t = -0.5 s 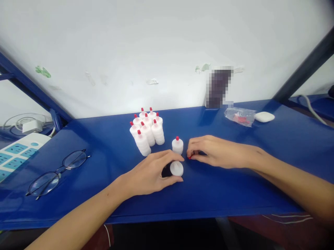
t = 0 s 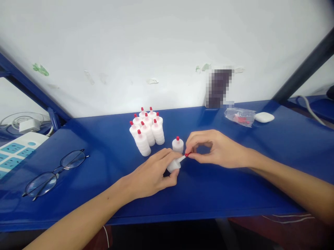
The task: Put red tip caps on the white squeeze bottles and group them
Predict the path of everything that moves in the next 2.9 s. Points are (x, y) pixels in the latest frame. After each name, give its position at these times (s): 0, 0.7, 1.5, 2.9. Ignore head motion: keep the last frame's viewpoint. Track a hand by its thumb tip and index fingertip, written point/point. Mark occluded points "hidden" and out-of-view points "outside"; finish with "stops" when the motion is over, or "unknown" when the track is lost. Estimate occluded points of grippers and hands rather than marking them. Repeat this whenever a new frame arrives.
small red tip cap: (187, 154) (179, 158) (179, 158) (186, 151)
left hand: (176, 172)/(186, 160) (179, 169)/(175, 165) (182, 172)/(177, 162) (183, 167)/(181, 157)
right hand: (190, 158)/(187, 156) (181, 159)/(178, 160) (181, 162)/(179, 162) (186, 158)/(184, 153)

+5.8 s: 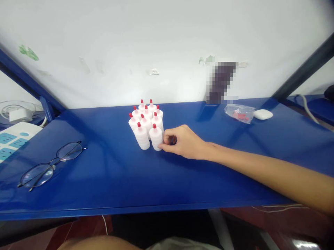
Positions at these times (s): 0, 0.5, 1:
white squeeze bottle with red tip: (156, 138) (153, 136) (145, 165)
right hand: (160, 148)/(170, 148) (158, 136)/(155, 127) (145, 162)/(143, 159)

